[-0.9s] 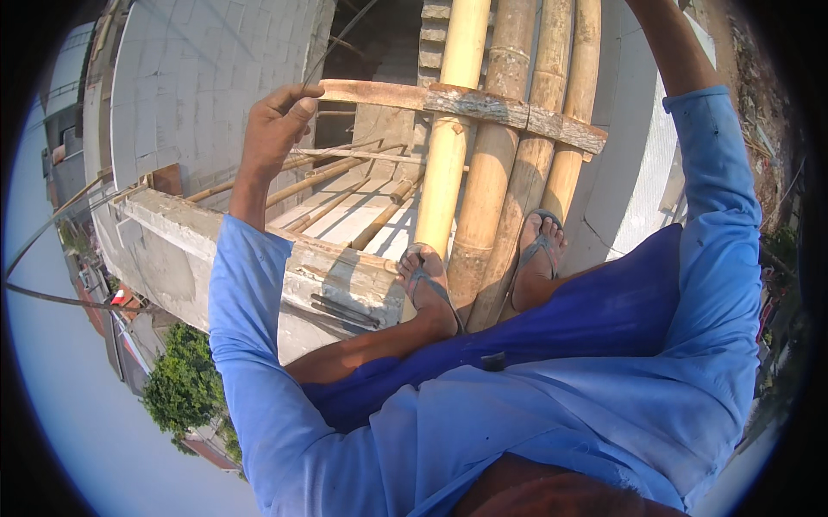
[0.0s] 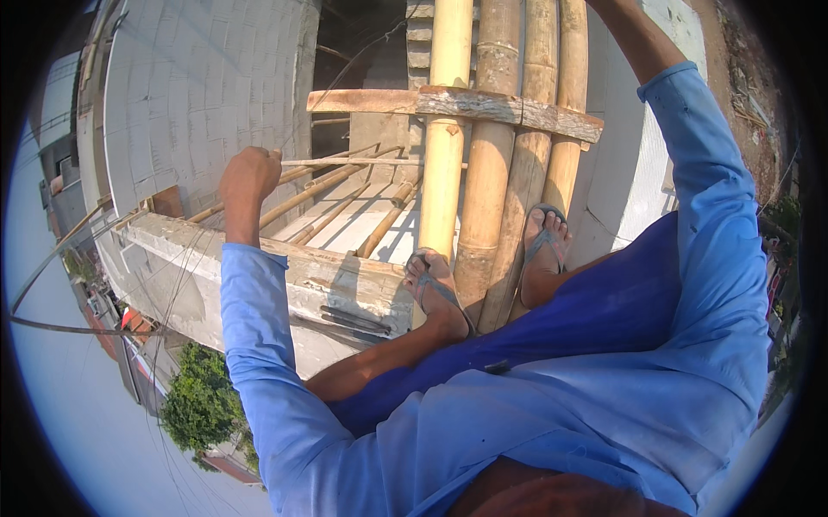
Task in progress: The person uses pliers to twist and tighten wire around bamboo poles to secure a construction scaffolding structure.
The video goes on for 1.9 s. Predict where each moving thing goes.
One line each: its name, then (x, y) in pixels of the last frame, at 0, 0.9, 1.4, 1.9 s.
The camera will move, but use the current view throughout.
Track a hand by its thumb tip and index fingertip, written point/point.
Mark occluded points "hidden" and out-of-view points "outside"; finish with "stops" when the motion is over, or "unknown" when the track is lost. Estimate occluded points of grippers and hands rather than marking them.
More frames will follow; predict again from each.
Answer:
thin dark tie wire: (330, 88) (400, 118) (455, 126) (432, 130)
left hand: (275, 152)/(265, 163) (382, 192)/(383, 202) (418, 215)/(418, 208) (356, 210)/(361, 207)

